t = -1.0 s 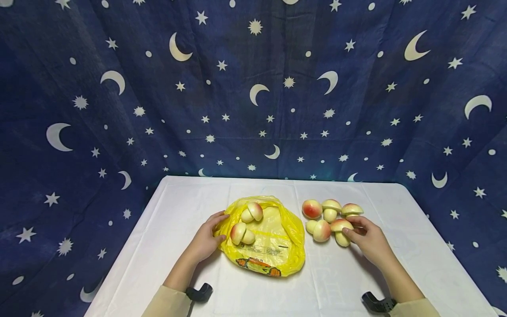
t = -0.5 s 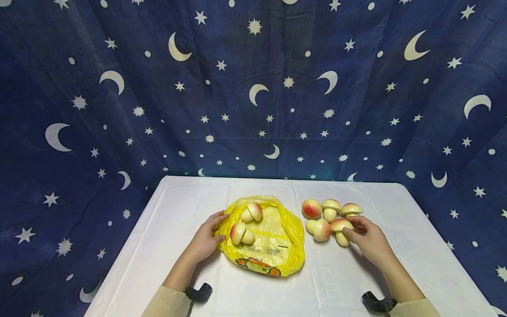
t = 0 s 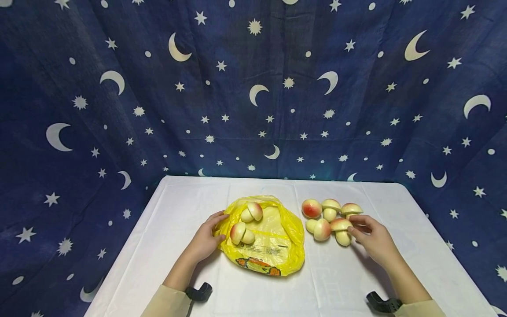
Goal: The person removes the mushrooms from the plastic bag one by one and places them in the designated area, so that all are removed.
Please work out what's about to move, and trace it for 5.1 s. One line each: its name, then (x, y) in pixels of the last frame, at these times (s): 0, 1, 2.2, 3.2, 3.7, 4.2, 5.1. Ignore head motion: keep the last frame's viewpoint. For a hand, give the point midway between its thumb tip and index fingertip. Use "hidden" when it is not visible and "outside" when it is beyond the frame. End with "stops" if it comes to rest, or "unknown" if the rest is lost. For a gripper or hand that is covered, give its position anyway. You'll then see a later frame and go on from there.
right hand: (352, 224) (346, 217) (301, 227) (273, 227) (264, 228) (254, 231) (247, 232)

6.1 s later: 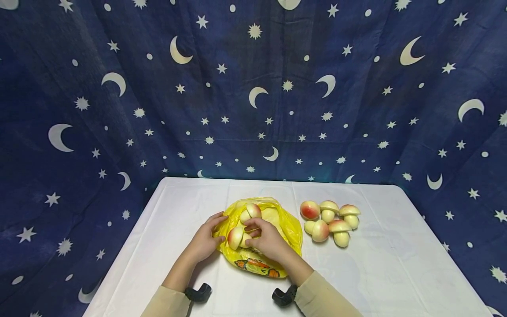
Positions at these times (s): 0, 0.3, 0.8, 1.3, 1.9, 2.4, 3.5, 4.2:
red-capped cream toy mushroom: (238, 239) (238, 237) (240, 237) (244, 237) (253, 234) (259, 231) (278, 229) (296, 230)
right hand: (244, 234) (244, 234) (245, 235) (249, 235) (258, 233) (265, 229) (285, 228) (304, 228)

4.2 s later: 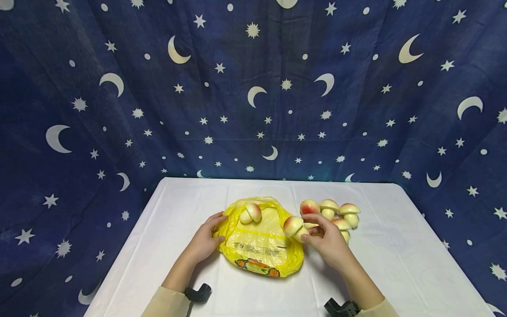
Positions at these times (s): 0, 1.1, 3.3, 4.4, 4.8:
red-capped cream toy mushroom: (295, 229) (331, 226) (364, 233) stops
right hand: (304, 228) (339, 226) (374, 234) (374, 236) (379, 234)

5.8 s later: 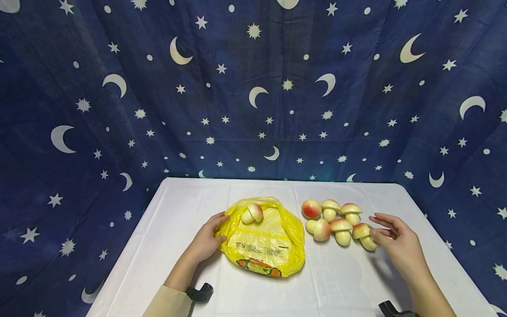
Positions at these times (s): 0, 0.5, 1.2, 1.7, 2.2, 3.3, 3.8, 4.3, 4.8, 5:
right hand: (374, 223) (357, 219) (322, 212) (301, 215) (286, 215) (266, 212) (260, 210) stops

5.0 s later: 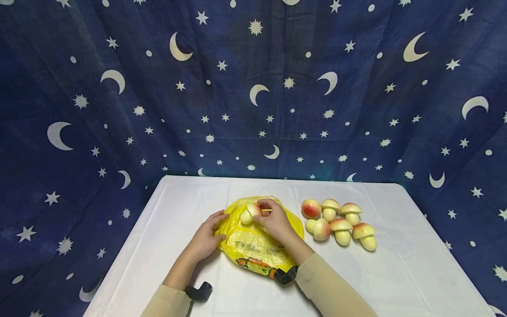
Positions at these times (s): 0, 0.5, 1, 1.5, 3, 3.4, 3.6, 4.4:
red-capped cream toy mushroom: (251, 213) (257, 215) (266, 217) (280, 217) (324, 232) (334, 240) (337, 243) hidden
right hand: (256, 210) (263, 212) (273, 215) (287, 216) (334, 233) (344, 239) (346, 243) unknown

